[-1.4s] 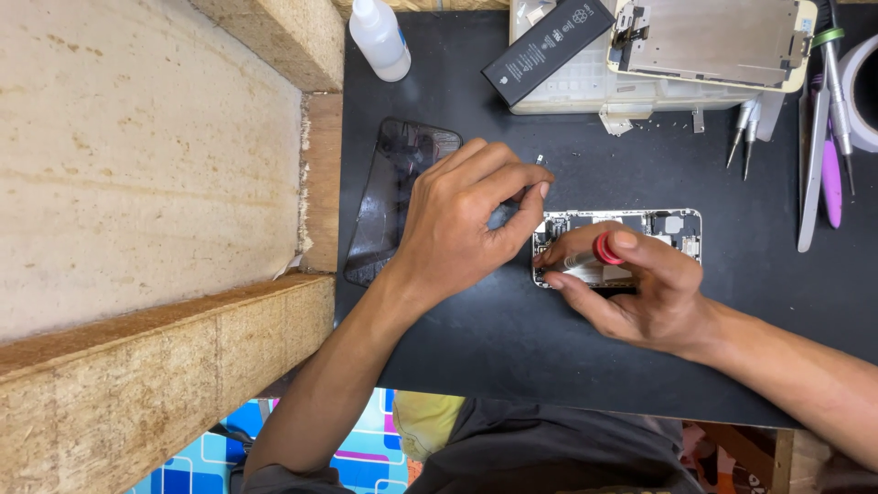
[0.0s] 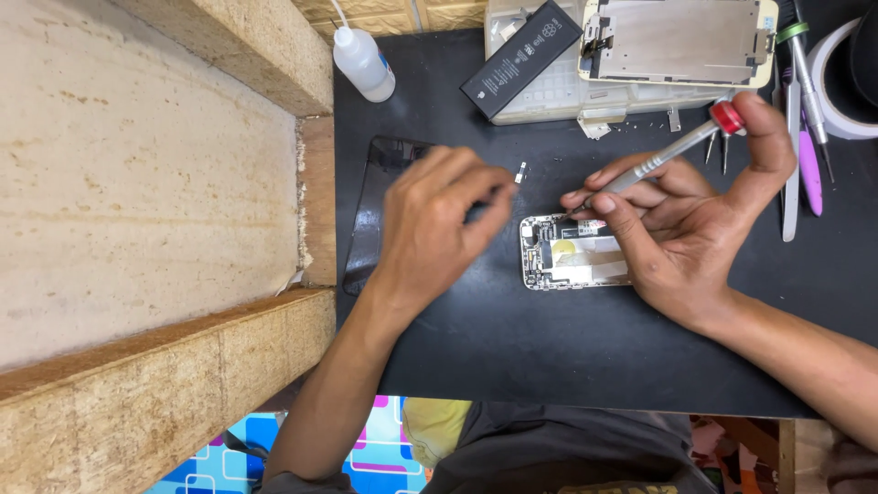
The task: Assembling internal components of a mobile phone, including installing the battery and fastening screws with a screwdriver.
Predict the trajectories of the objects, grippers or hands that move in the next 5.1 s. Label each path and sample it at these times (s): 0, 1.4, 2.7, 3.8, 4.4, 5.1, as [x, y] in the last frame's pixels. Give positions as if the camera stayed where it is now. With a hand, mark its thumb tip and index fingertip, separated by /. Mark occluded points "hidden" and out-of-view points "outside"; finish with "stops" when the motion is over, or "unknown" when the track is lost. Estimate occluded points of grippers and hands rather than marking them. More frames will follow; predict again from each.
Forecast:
silver screwdriver with red cap: [654, 162] [570, 207] stops
left hand: [510, 183]/[505, 189] [488, 173]/[491, 170] [522, 275]/[528, 275] [525, 269]/[521, 280] [528, 275]/[519, 282] [523, 286]/[518, 271]
right hand: [604, 197]/[737, 114] [550, 248]/[598, 159] [551, 244]/[601, 152] [552, 236]/[608, 145] [552, 240]/[611, 148] [552, 243]/[606, 152]

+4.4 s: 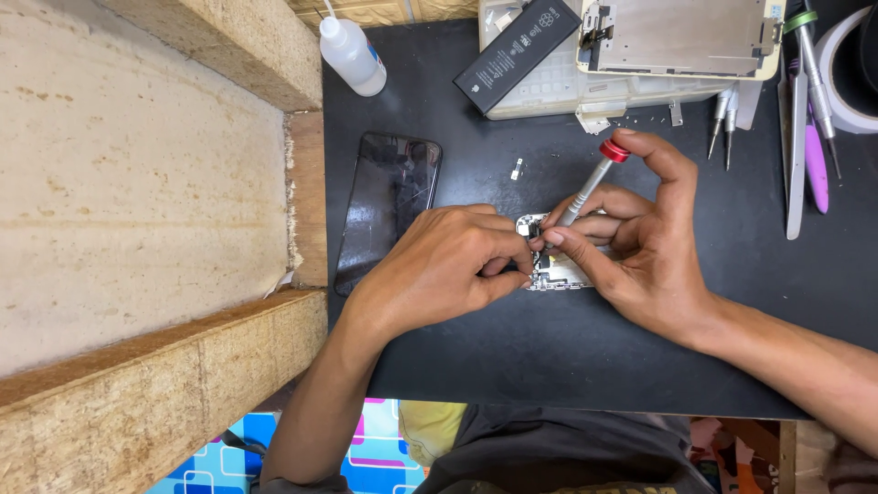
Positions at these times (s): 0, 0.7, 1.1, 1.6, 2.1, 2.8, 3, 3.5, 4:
silver screwdriver with red cap: [580, 200] [575, 203] [573, 201] [576, 200] [573, 199] [573, 197] [575, 201] [581, 200] [585, 241]
right hand: [551, 239]/[613, 143] [551, 243]/[608, 147] [550, 242]/[603, 150] [552, 239]/[610, 147] [550, 240]/[603, 147] [548, 238]/[601, 144] [550, 238]/[606, 148] [553, 235]/[619, 146] [557, 265]/[626, 205]

